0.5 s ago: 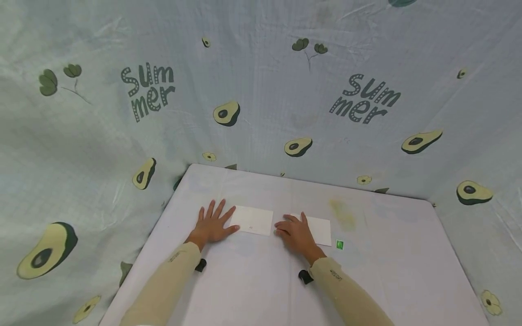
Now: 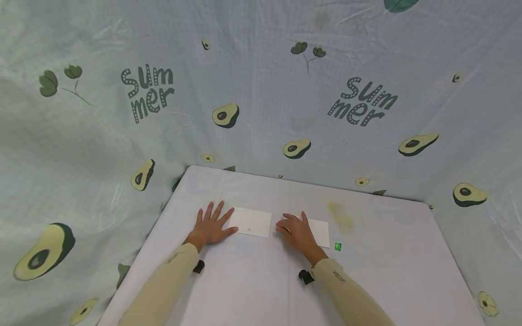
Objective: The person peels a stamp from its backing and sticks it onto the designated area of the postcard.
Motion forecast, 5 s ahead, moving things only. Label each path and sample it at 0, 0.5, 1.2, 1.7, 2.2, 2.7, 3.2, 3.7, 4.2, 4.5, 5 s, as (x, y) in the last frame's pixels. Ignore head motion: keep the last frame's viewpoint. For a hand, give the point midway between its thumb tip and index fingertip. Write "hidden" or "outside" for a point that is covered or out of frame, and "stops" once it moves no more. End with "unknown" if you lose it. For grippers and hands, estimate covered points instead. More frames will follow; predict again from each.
right hand: (273, 228) (274, 226) (274, 225) (273, 225) (273, 224) (275, 221) (276, 219) (276, 217) (274, 218) stops

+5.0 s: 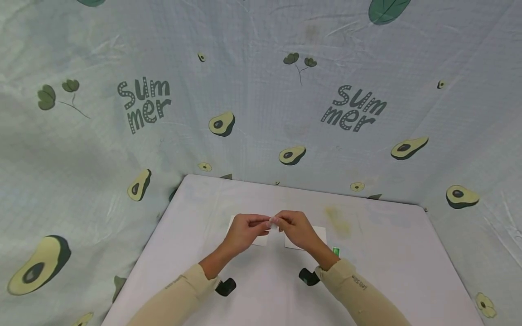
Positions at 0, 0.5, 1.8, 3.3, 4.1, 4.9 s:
small green stamp: (272, 222) (271, 221) (270, 214) (272, 209) stops
left hand: (269, 222) (268, 218) (265, 213) (267, 209) stops
right hand: (268, 222) (269, 219) (266, 216) (271, 213) (273, 210) (276, 209)

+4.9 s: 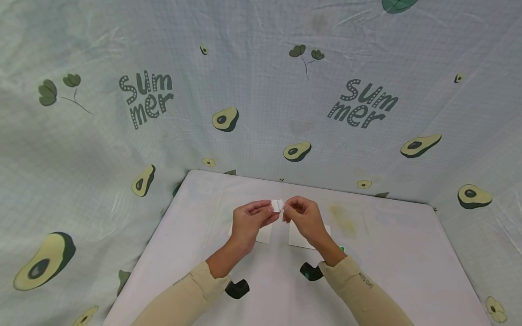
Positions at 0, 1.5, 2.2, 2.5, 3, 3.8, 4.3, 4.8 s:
small green stamp: (276, 206) (256, 195) (249, 194) (249, 192) (250, 192) (254, 192) (257, 194) (258, 196)
white stamp backing paper: (281, 207) (301, 207) (298, 223) (296, 228) (292, 240) (286, 248) (286, 248) (281, 263)
left hand: (269, 206) (248, 195) (242, 194) (242, 193) (242, 192) (247, 193) (249, 194) (251, 196)
right hand: (280, 207) (300, 210) (298, 226) (296, 231) (291, 243) (285, 250) stops

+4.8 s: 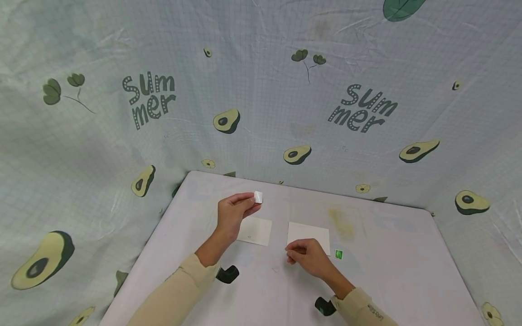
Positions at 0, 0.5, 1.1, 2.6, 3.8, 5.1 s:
small green stamp: (259, 197) (264, 200) (275, 208) (277, 215) (275, 218) (271, 220)
white stamp backing paper: (280, 265) (275, 281) stops
left hand: (251, 198) (257, 200) (270, 211) (245, 217) (235, 223) unknown
right hand: (282, 252) (277, 233) (273, 213) (275, 213) (273, 216) (268, 220)

